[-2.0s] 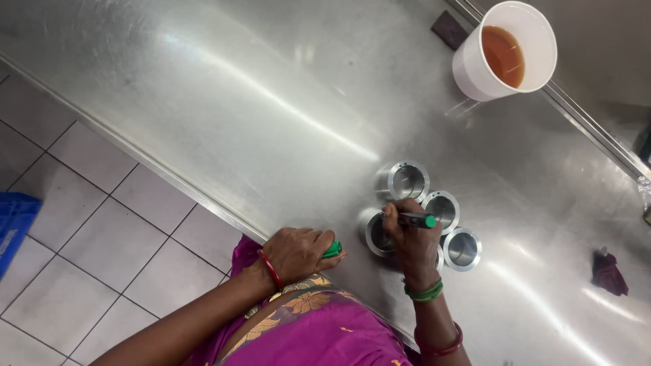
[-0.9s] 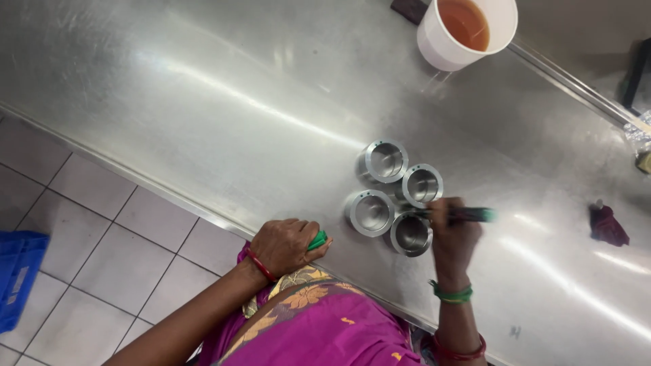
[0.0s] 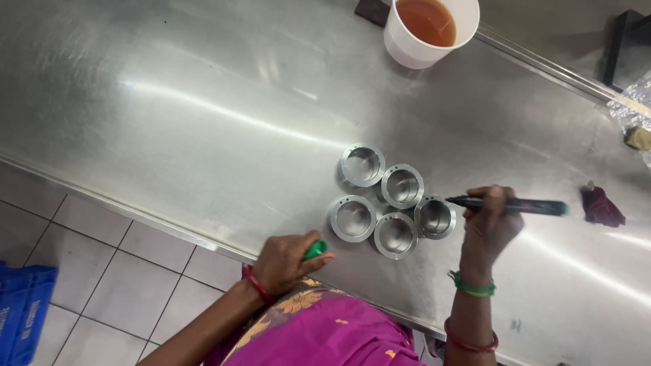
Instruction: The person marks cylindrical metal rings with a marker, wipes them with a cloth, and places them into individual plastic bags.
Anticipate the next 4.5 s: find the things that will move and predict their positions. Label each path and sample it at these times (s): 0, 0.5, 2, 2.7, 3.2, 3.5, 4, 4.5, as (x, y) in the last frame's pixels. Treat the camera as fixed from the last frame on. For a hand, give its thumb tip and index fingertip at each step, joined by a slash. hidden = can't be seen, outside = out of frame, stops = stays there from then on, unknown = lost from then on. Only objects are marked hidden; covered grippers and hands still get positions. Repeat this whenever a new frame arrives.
black marker pen: (511, 205) (489, 246) (512, 265) stops
green marker cap: (315, 249) (396, 260) (506, 305) stops
maroon cloth: (602, 206) (602, 206) (620, 173) (455, 222) (379, 219) (274, 213) (231, 204) (272, 197)
left hand: (329, 258)/(319, 253) (431, 287)/(405, 259) outside (453, 239)/(430, 195) (379, 235)/(367, 224) (275, 195)/(281, 200) (183, 164)/(192, 180) (217, 187)/(193, 154)
right hand: (490, 183)/(470, 191) (483, 239)/(451, 251) (620, 170)/(635, 166) (474, 245)/(464, 199) (392, 222)/(388, 201) (332, 206)/(335, 191) (307, 196)/(298, 188) (321, 193)/(316, 187)

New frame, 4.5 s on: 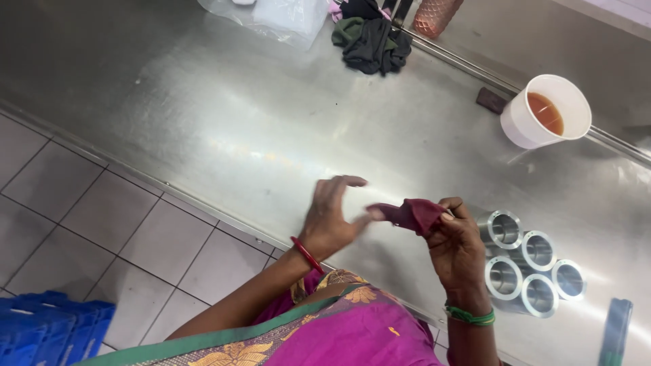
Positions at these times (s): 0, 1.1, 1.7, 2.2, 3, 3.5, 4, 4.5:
maroon cloth: (415, 216) (353, 197) (384, 216) (398, 192) (360, 189) (354, 180) (349, 185) (326, 195)
left hand: (372, 206)/(353, 181) (321, 163)/(336, 175) (345, 215)/(346, 187) (341, 210)/(345, 206) (320, 193)/(319, 187) (308, 170)/(300, 165) (327, 181)/(315, 178) (326, 175)/(320, 178)
right hand: (451, 216)/(446, 211) (382, 205)/(377, 202) (368, 195)/(363, 186) (410, 193)/(395, 165) (417, 183)/(413, 180) (401, 167)/(401, 161) (378, 173)/(384, 164) (327, 187)/(336, 169)

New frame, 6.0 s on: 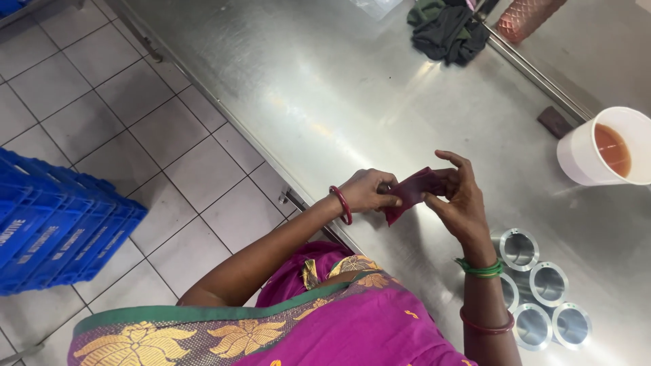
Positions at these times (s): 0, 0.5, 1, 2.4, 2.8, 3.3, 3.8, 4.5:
maroon cloth: (411, 192) (403, 203) (412, 195) (569, 278) outside outside outside outside
dark grey and green rag: (448, 34) (448, 34) (448, 34) (448, 34) (448, 34) (621, 70) (633, 80) (594, 92)
left hand: (401, 200)/(396, 195) (400, 209)/(403, 199) (398, 195)/(398, 184) (502, 163)/(513, 137) (520, 106)/(532, 92) (540, 86)/(539, 91) (543, 93)/(542, 89) (495, 106)/(505, 95)
right hand: (424, 194)/(439, 153) (434, 184)/(383, 209) (419, 195)/(415, 185) (578, 281)/(575, 274) outside outside outside outside

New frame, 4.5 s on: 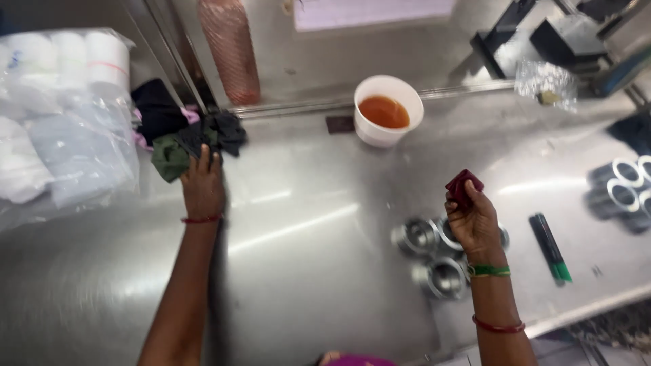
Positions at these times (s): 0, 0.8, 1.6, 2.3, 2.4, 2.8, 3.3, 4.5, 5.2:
maroon cloth: (463, 189) (475, 273) (409, 357) (526, 295) (515, 302) (464, 324) (432, 314) (387, 356) (547, 299)
cylindrical metal ring: (417, 236) (391, 266) outside (235, 237) stops
cylindrical metal ring: (445, 278) (445, 278) (445, 278) (445, 278) (430, 293) (452, 330) (414, 332) (271, 249) (271, 249)
cylindrical metal ring: (483, 273) (483, 273) (483, 273) (483, 273) (483, 273) (483, 273) (483, 273) outside (216, 280)
dark grey and green rag: (198, 144) (168, 182) stops
left hand: (215, 168)/(211, 154) (397, 287)/(389, 244) outside/(409, 334) (348, 265)/(342, 230) (422, 308)/(412, 243) (451, 300)/(424, 293) (411, 348)/(388, 298) outside/(343, 325) (299, 271)/(290, 235)
right hand: (470, 184)/(463, 180) (479, 269)/(474, 238) (434, 348)/(392, 294) (532, 290)/(529, 258) (519, 286)/(522, 258) (470, 332)/(446, 275) (445, 325)/(407, 284) outside/(342, 333) (553, 287)/(562, 262)

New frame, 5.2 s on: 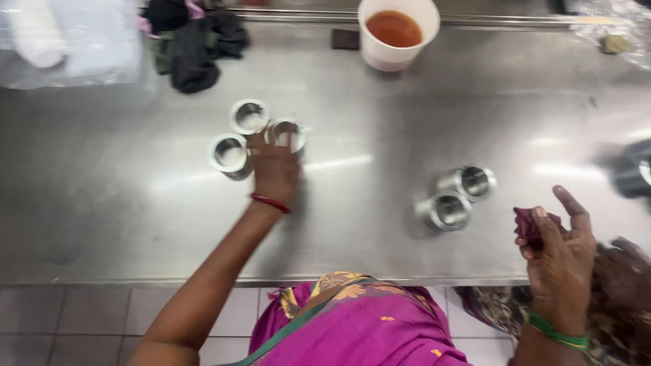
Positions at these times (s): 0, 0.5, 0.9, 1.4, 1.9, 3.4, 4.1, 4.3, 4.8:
maroon cloth: (531, 226) (497, 231) (421, 230) (413, 205) (527, 210) hidden hidden hidden (511, 121)
cylindrical metal ring: (448, 211) (461, 219) (405, 231) (266, 196) (276, 186) stops
cylindrical metal ring: (473, 182) (473, 182) (473, 182) (473, 182) (470, 173) (290, 175) (301, 177) (304, 177) (314, 178)
dark grey and green rag: (198, 49) (198, 49) (198, 49) (198, 49) (198, 49) (198, 49) (220, 82) (198, 143) (301, 248)
left hand: (299, 164)/(295, 125) (465, 233)/(445, 195) (406, 248)/(387, 198) (277, 218)/(285, 180) (452, 201)/(493, 164) (305, 197)/(309, 168) (190, 269)/(197, 292) (167, 249)/(185, 262) (203, 226)/(214, 239)
right hand: (540, 212)/(559, 194) (492, 240)/(506, 201) (419, 248)/(389, 199) (425, 210)/(424, 174) (527, 200)/(546, 181) (552, 64)/(567, 37) (214, 123)/(206, 84) (217, 178)/(192, 152) (320, 289)/(302, 257)

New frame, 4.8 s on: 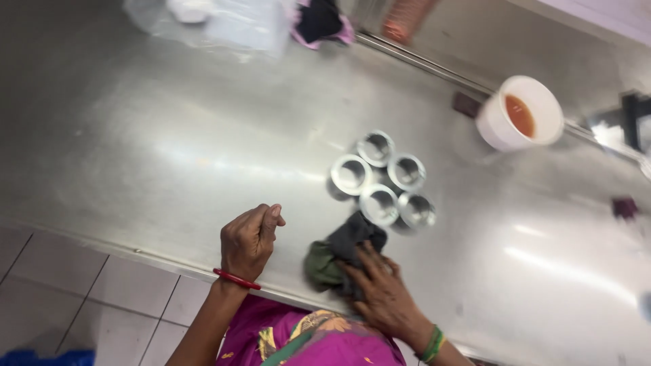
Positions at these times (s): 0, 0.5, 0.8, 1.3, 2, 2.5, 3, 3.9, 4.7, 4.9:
cylindrical metal ring: (351, 175) (351, 175) (351, 175) (351, 175) (351, 175) (351, 175) (351, 175) (351, 175) (313, 230) (295, 227)
dark grey and green rag: (343, 256) (473, 225) (321, 239) (276, 243) (343, 52) stops
small clear plastic bags: hidden hidden hidden hidden hidden (303, 62) (273, 107) (222, 199) stops
left hand: (277, 205)/(275, 222) (307, 233)/(310, 240) (319, 238)/(322, 228) (266, 237)/(279, 237) (185, 153)/(187, 182) (210, 182)/(190, 204) (206, 179)/(195, 198) (254, 235)/(242, 205) (268, 223)/(258, 216) (271, 218)/(265, 219)
right hand: (348, 303)/(339, 265) (468, 234)/(475, 233) (320, 286)/(322, 261) (267, 287)/(284, 249) (282, 101)/(278, 85) (300, 49)/(317, 47) (274, 106)/(281, 106) (368, 193)/(388, 164) (294, 247)/(312, 205) (286, 239)/(303, 200)

